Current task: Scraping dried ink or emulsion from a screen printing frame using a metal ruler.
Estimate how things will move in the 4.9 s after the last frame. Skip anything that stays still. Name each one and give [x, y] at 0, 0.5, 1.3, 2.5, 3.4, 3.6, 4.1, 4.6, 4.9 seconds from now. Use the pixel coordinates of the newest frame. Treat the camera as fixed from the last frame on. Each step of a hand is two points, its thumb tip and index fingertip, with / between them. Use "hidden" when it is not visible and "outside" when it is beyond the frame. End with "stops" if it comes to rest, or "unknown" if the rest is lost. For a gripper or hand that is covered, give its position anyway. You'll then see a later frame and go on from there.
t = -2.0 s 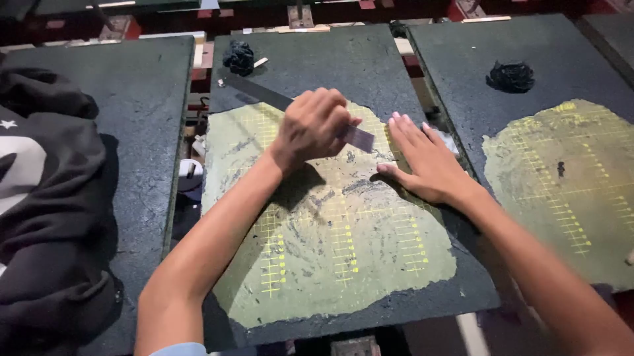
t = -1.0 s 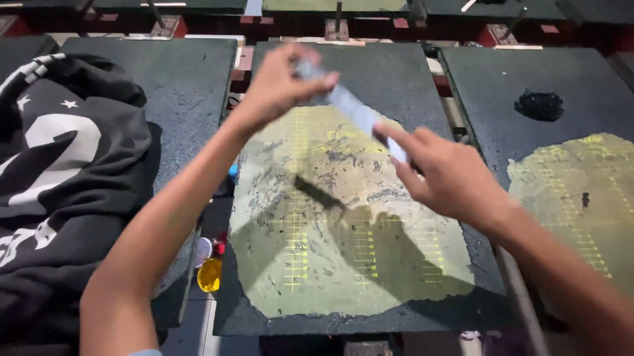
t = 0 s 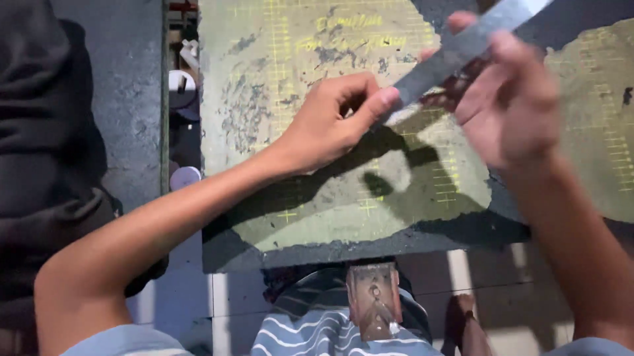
long metal ruler: [466, 47] [334, 80] [280, 88] [265, 91] [256, 85] [261, 105] [252, 91] [256, 96] [259, 97]
left hand: [392, 96]/[369, 121] [250, 136]/[224, 145] [199, 112]/[180, 63] [201, 134]/[177, 57] [201, 138]/[173, 67] [200, 137]/[172, 64] [191, 142]/[179, 62] [191, 165]/[180, 44] [188, 165]/[181, 46]
right hand: [488, 43]/[474, 30] [375, 122]/[409, 48] [220, 179]/[198, 167] [211, 182]/[199, 163] [186, 164]/[195, 154] [189, 175]/[190, 159] [185, 156]/[194, 140] [184, 160]/[201, 155] [182, 160]/[209, 154]

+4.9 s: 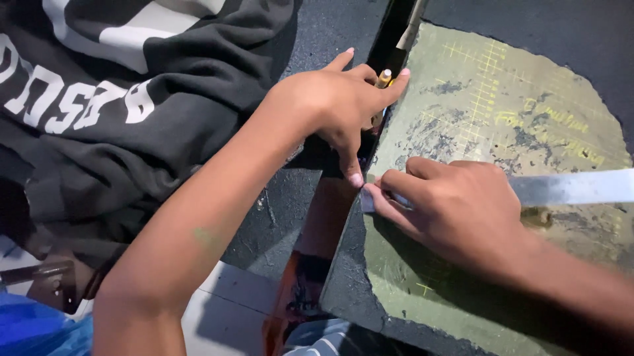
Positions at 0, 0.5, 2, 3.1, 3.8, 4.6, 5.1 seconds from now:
long metal ruler: [525, 190] [548, 198] [548, 207] [552, 147] [538, 142] [489, 78] [478, 83]
left hand: [354, 192]/[408, 72] [356, 192]/[413, 70] [358, 192]/[417, 72] [360, 173]/[414, 75] [367, 170]/[415, 77] [360, 111]/[411, 79] [370, 117]/[413, 79]
right hand: [371, 195]/[399, 201] [370, 195]/[407, 207] [378, 205]/[406, 214] [377, 189]/[412, 194] [373, 183]/[406, 195] [363, 158]/[388, 173] [351, 167]/[378, 171]

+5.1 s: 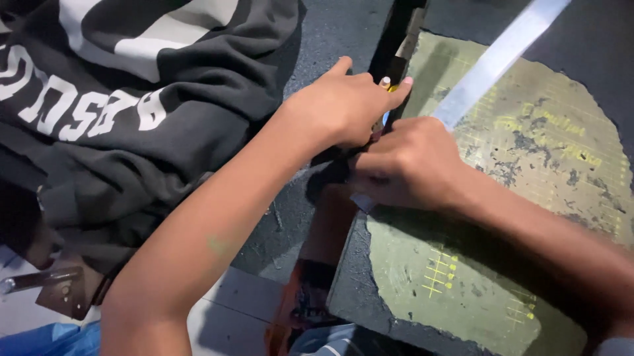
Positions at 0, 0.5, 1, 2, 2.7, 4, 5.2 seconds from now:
long metal ruler: [471, 89] [472, 96] [486, 88] [513, 103] [494, 113] [498, 100] [495, 108]
right hand: [351, 171]/[377, 174] [345, 170]/[379, 177] [353, 173]/[372, 179] [364, 173]/[378, 181] [369, 160]/[386, 171] [356, 164]/[387, 174] [353, 170]/[379, 183]

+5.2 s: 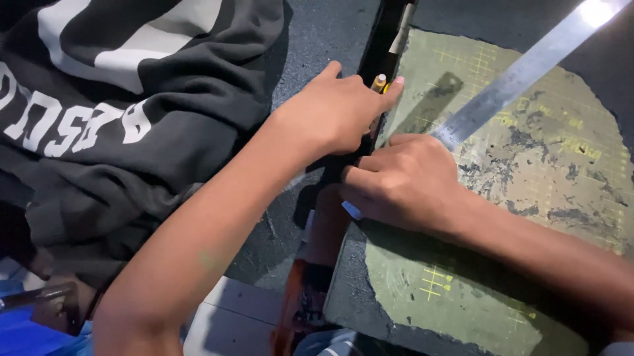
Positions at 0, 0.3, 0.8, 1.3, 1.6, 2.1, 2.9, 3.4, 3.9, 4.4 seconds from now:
long metal ruler: [485, 105] [500, 93] [498, 130] [505, 137] [503, 152] [530, 230] [525, 220] [515, 212] [503, 212] [494, 218]
right hand: [345, 174]/[371, 186] [369, 159]/[393, 174] [354, 176]/[385, 197] [349, 186]/[386, 177] [362, 216]/[369, 183] [431, 250]/[378, 231] [391, 250]/[376, 221] [411, 234]/[373, 219] [384, 245]/[366, 223] [375, 247]/[361, 227]

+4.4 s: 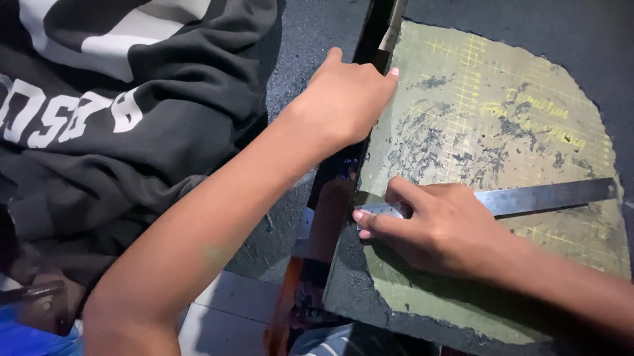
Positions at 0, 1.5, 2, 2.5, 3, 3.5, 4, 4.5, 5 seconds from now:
long metal ruler: [490, 204] [507, 173] [496, 173] [513, 152] [502, 162] [488, 154] [547, 188] [527, 232] [524, 253]
left hand: [353, 102]/[395, 71] [351, 107]/[396, 75] [350, 105]/[394, 73] [351, 110]/[397, 73] [349, 107]/[395, 73] [351, 105]/[395, 72] [358, 118]/[399, 73] stops
right hand: [374, 236]/[361, 216] [375, 222]/[371, 199] [394, 211]/[364, 195] [378, 200]/[368, 181] [367, 217]/[364, 194] [366, 216]/[360, 201] [406, 220]/[376, 196] [398, 257]/[377, 227] [380, 260]/[369, 228]

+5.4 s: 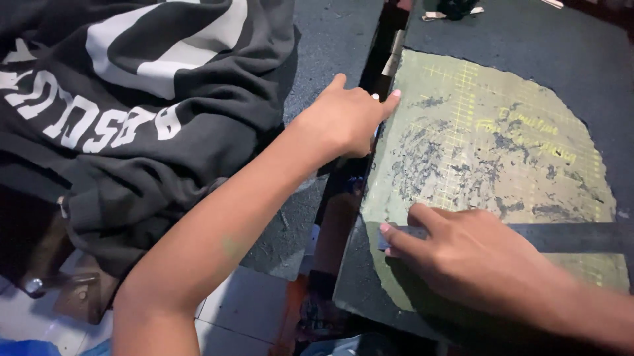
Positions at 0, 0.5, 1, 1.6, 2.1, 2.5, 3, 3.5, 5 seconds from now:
long metal ruler: [530, 238] [508, 239] [516, 227] [534, 220] [544, 246] [525, 239] [519, 240] [539, 235] [530, 225]
right hand: [403, 256]/[386, 224] [402, 263]/[377, 229] [384, 247]/[376, 222] [401, 259]/[410, 238] [423, 282]/[395, 254] [424, 274]/[383, 246] [403, 269]/[379, 246] [398, 261]/[393, 234] [387, 256]/[389, 237]

